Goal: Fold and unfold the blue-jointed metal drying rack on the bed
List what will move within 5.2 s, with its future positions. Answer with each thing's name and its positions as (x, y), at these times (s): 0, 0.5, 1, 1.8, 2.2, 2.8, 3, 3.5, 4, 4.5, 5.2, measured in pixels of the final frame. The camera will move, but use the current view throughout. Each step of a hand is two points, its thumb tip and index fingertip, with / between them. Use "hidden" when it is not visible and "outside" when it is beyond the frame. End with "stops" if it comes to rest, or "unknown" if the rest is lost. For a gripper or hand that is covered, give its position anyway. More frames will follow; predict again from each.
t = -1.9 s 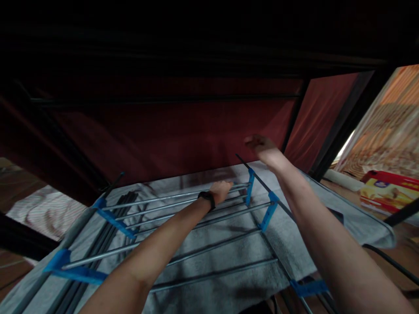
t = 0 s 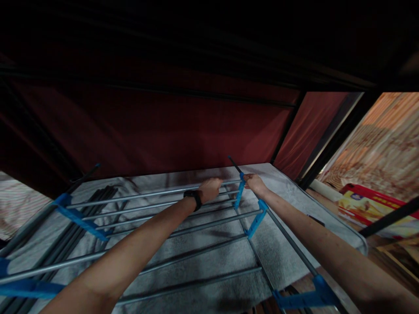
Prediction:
left hand: (219, 188)/(224, 188) (198, 194)/(202, 181) (67, 181)/(71, 192) (82, 193)/(82, 200) (90, 198)/(84, 198) (92, 200)/(85, 199) (93, 199)/(88, 195) (93, 200)/(86, 199) (95, 197)/(90, 196) (90, 192)/(90, 196) (96, 199)/(92, 198)
right hand: (241, 176)/(241, 181) (242, 176)/(241, 177) (228, 189)/(223, 185) (227, 186)/(223, 191) stops

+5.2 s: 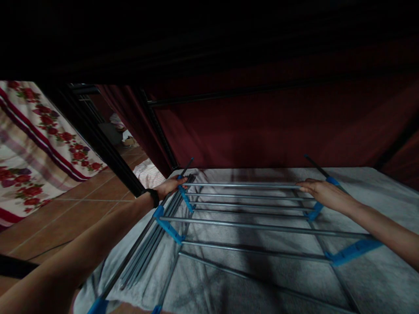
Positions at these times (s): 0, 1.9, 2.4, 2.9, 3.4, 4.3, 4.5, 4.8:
gray metal rod: (249, 277) (249, 277) (249, 277) (249, 277) (249, 277) (245, 269) (250, 265) (246, 258)
left hand: (190, 180)/(187, 179) (187, 173)/(189, 180) (186, 170)/(186, 174) (184, 160)/(179, 143) (243, 255)/(250, 250) (247, 277)/(262, 275) (249, 273)/(264, 268) (246, 267)/(261, 259)
right hand: (300, 188)/(294, 191) (329, 180)/(322, 180) (332, 178)/(327, 183) (347, 139)/(334, 126) (308, 274)/(299, 264) (295, 294)/(282, 279) (297, 284)/(285, 269) (294, 270)/(284, 260)

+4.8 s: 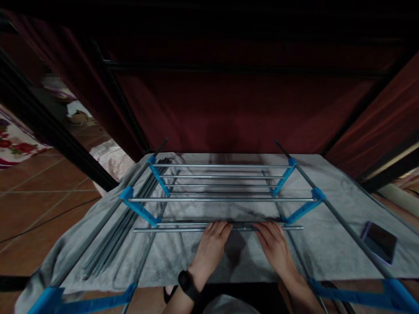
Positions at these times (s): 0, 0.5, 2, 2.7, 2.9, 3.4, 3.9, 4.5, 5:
gray metal rod: (219, 229) (215, 223) (224, 211) (231, 212) (230, 210) (225, 214) stops
left hand: (219, 236)/(232, 228) (219, 225)/(227, 218) (220, 221)/(228, 213) (122, 204)/(143, 208) (123, 203)/(141, 210) (121, 203)/(140, 209) (119, 201)/(138, 209) (121, 202)/(143, 205) (123, 203)/(147, 205)
right hand: (257, 232)/(250, 226) (254, 218)/(248, 214) (245, 218)/(232, 211) (243, 218)/(234, 212) (244, 218)/(234, 211) (162, 223)/(152, 216) (155, 217)/(145, 211) (154, 216)/(143, 209) (154, 214)/(143, 209)

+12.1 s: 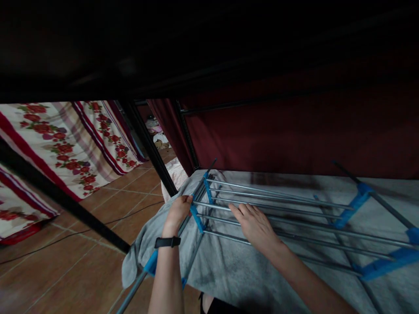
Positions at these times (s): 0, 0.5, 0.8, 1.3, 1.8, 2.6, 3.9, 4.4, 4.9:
metal rack with blue joints: (272, 220) (273, 220) (271, 220) (270, 222) (270, 221) (273, 223) (265, 212) stops
gray metal rod: (278, 220) (282, 221) (281, 223) (280, 223) (280, 222) (275, 219) (267, 218) stops
left hand: (193, 198)/(193, 206) (190, 200)/(192, 203) (190, 201)/(194, 205) (189, 202)/(194, 206) (189, 202)/(194, 202) (191, 207)/(194, 205) (284, 189)/(297, 191) (292, 188)/(293, 190) unknown
right hand: (244, 217)/(230, 208) (244, 217)/(231, 208) (243, 218)/(231, 209) (241, 218)/(231, 212) (241, 218)/(232, 213) (239, 216)/(233, 213) (359, 186)/(355, 190) (358, 186)/(352, 191) (352, 185)/(353, 192)

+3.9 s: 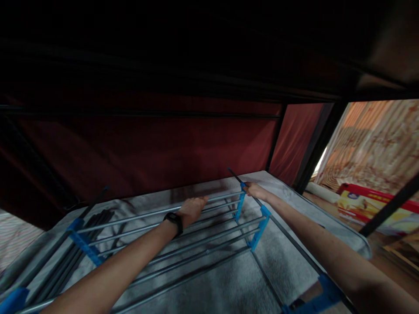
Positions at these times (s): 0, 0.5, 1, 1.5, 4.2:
metal rack with blue joints: (187, 235) (185, 236) (185, 239) (184, 243) (186, 244)
right hand: (242, 188)/(241, 191) (241, 187)/(240, 191) (238, 188)/(240, 193) (238, 189)/(239, 193) (252, 194)/(250, 199)

